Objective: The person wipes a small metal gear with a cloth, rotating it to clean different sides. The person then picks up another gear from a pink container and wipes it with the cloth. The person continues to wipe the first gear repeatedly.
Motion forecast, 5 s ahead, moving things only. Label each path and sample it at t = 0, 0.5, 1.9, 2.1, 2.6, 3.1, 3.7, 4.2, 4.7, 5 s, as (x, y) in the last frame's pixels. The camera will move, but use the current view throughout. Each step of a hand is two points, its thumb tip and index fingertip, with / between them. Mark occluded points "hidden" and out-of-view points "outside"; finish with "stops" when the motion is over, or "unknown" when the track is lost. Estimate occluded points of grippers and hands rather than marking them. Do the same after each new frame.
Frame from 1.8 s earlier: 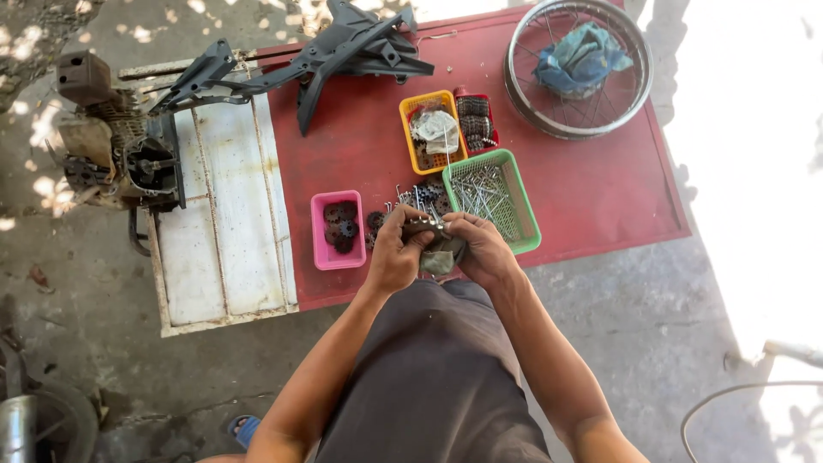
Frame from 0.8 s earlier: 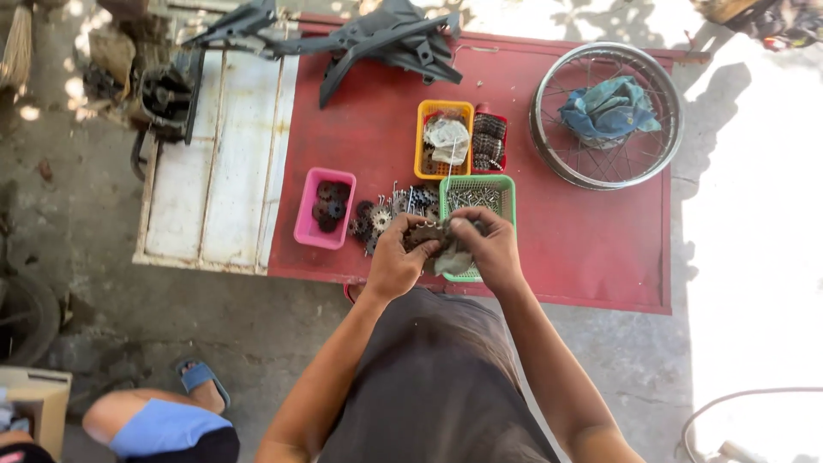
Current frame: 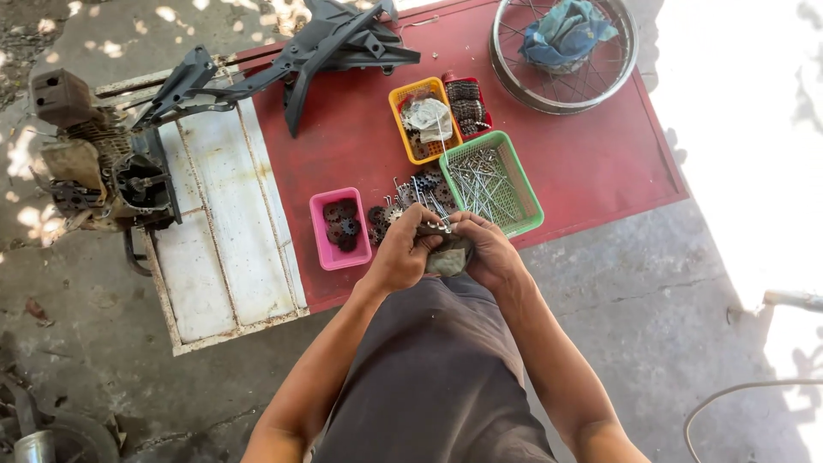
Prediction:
grey-green cloth rag: (446, 260) (485, 237) (444, 239) (439, 249) (461, 240) (514, 227) (493, 228) (445, 246) (448, 246) (472, 230)
small metal gear: (432, 231) (453, 218) (419, 220) (417, 226) (441, 221) (488, 214) (455, 215) (428, 229) (436, 229) (452, 214)
left hand: (443, 237)/(443, 227) (469, 222)/(465, 207) (435, 222)/(426, 215) (434, 228)/(426, 222) (448, 224)/(445, 223) (499, 215)/(497, 214) (478, 220)/(468, 212) (434, 235)/(437, 225) (439, 234)/(442, 225) (459, 223)/(463, 214)
right hand: (451, 229)/(452, 217) (476, 208)/(473, 197) (443, 212)/(440, 207) (436, 225)/(434, 218) (455, 203)/(456, 211) (499, 198)/(497, 198) (491, 191)/(486, 189) (446, 210)/(444, 217) (449, 213)/(448, 221) (464, 198)/(463, 199)

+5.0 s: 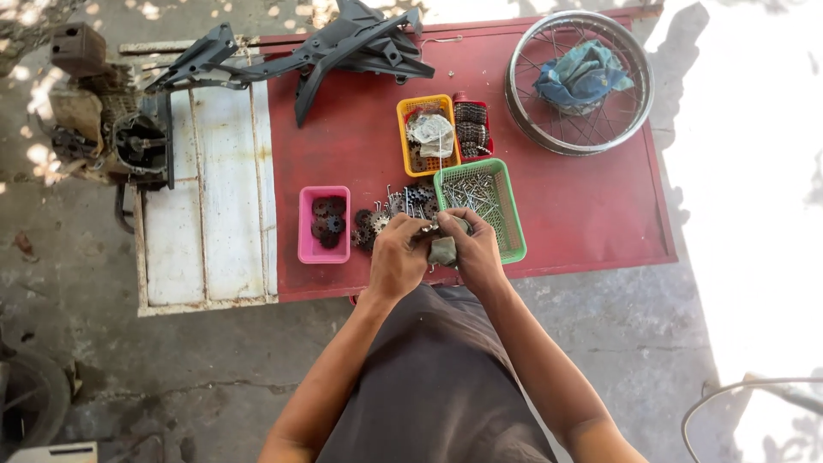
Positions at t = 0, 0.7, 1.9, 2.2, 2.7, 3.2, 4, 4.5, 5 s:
grey-green cloth rag: (442, 250) (459, 245) (438, 257) (459, 248) (458, 241) (377, 249) (346, 233) (381, 247) (358, 235)
small metal gear: (427, 230) (434, 234) (396, 232) (431, 224) (424, 220) (354, 245) (305, 208) stops
small bronze-toned metal gear: (379, 223) (379, 223) (379, 223) (379, 223) (379, 223) (379, 223) (379, 223) (379, 223) (346, 233)
left hand: (430, 240)/(435, 232) (442, 235)/(438, 235) (419, 240)/(412, 230) (452, 226)/(442, 218) (440, 229)/(426, 215) (357, 254)/(354, 242) (331, 234)/(328, 231) (373, 255)/(375, 256) (355, 246)/(340, 234)
right hand: (440, 217)/(440, 218) (453, 210)/(450, 210) (429, 226)/(429, 218) (452, 224)/(455, 215) (443, 222)/(437, 209) (369, 244)/(368, 234) (350, 228)/(345, 222) (381, 242)/(382, 244) (356, 231)/(358, 225)

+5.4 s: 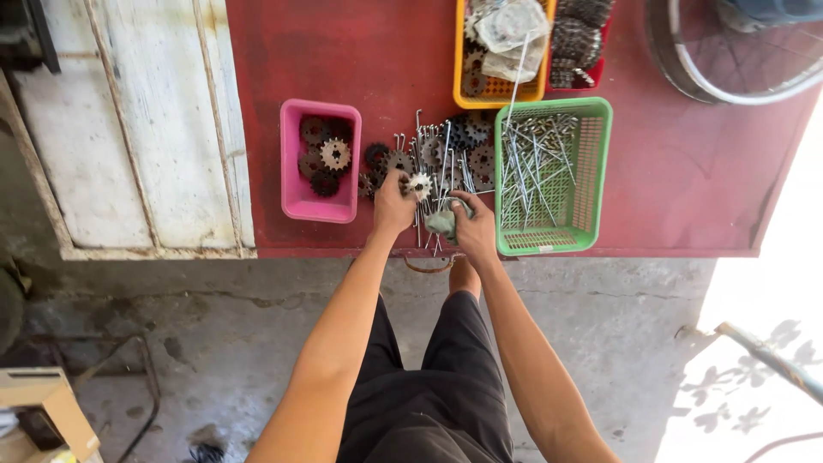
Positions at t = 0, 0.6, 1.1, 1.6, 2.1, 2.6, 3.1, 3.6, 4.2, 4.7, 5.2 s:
grey-green cloth rag: (441, 220) (513, 330) outside outside outside outside outside outside outside outside outside
small bronze-toned metal gear: (418, 186) (483, 301) (544, 460) outside outside outside outside outside outside outside outside
left hand: (421, 194)/(409, 181) (465, 302)/(478, 272) outside/(532, 425) outside outside outside outside outside outside outside outside
right hand: (453, 207)/(447, 194) (483, 338)/(515, 282) outside/(568, 460) outside outside outside outside outside outside outside outside

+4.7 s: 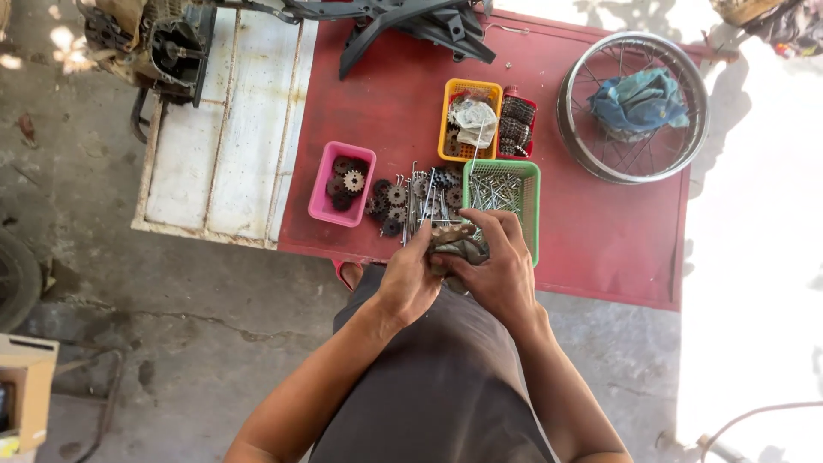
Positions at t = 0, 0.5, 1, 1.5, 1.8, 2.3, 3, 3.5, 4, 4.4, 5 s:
grey-green cloth rag: (463, 252) (461, 249) (421, 258) (402, 253) (415, 242) (433, 243) (411, 247) (427, 253) (460, 242) (453, 253) (453, 266)
small bronze-toned metal gear: (450, 235) (445, 249) (402, 240) (384, 241) (399, 237) (417, 242) (390, 232) (400, 233) (415, 235) stops
left hand: (425, 225)/(456, 226) (433, 221)/(465, 229) (383, 203)/(425, 223) (379, 198)/(412, 235) (388, 203)/(419, 236) (401, 211)/(437, 245) (384, 180)/(405, 233) (371, 188)/(432, 217) (379, 198)/(443, 225) (390, 192)/(440, 214) (425, 236)/(428, 229)
right hand: (438, 259)/(465, 212) (450, 226)/(453, 225) (406, 237)/(410, 222) (397, 220)/(399, 227) (407, 208)/(412, 223) (418, 208)/(437, 227) (410, 209)/(417, 224) (420, 229)/(415, 209) (467, 214)/(445, 197) (425, 234)/(428, 215) (432, 245)/(431, 231)

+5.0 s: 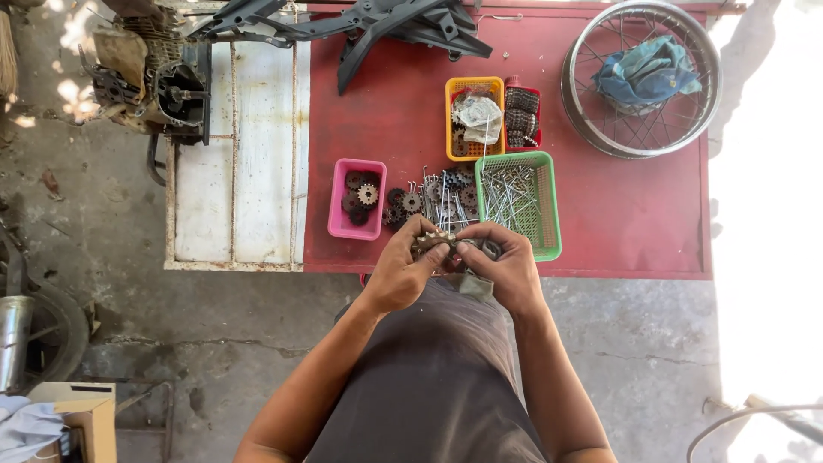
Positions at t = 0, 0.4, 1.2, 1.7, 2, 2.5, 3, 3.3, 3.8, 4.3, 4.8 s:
grey-green cloth rag: (477, 273) (489, 258) (473, 264) (417, 279) (424, 276) (477, 266) (469, 259) (430, 279) (417, 288) (482, 265) (471, 261)
small bronze-toned metal gear: (435, 244) (445, 234) (439, 233) (400, 241) (397, 243) (445, 232) (431, 243) (412, 243) (398, 250) (455, 239) (444, 233)
left hand: (446, 246)/(448, 239) (458, 239)/(455, 233) (450, 235)/(444, 233) (414, 244)/(410, 243) (417, 243)/(416, 241) (461, 233)/(456, 231) (438, 238)/(436, 238) (421, 248)/(422, 242) (405, 255)/(406, 249) (464, 240)/(459, 236) (453, 234)/(448, 233)
right hand: (454, 255)/(451, 240) (470, 240)/(465, 231) (456, 229)/(451, 226) (417, 250)/(419, 245) (416, 251)/(424, 246) (465, 241)/(458, 229) (468, 227)/(466, 219) (430, 244)/(419, 231) (417, 259)/(409, 241) (473, 237)/(454, 225) (464, 239)/(459, 222)

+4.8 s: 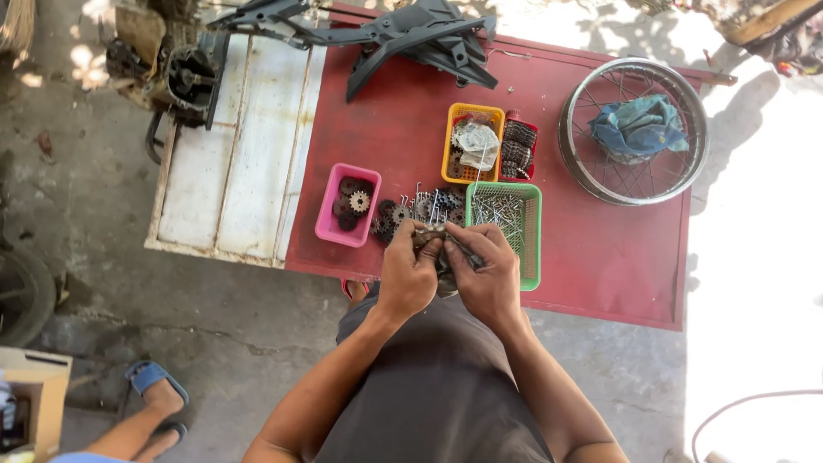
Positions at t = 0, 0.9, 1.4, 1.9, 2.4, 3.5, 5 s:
grey-green cloth rag: (451, 268) (434, 228) (454, 219) (458, 224) (426, 227) (462, 235) (429, 244)
small bronze-toned metal gear: (430, 237) (395, 228) (427, 231) (406, 235) (393, 228) (431, 232) (398, 235)
left hand: (438, 239)/(433, 237) (401, 230)/(410, 198) (435, 231)/(440, 208) (412, 237)/(419, 214) (400, 229)/(404, 210) (436, 238)/(439, 220) (406, 247)/(407, 220)
right hand: (448, 245)/(445, 227) (437, 218)/(431, 204) (468, 223)/(453, 189) (457, 222)/(449, 211) (422, 218)/(412, 218) (444, 234)/(450, 224) (412, 238)/(418, 228)

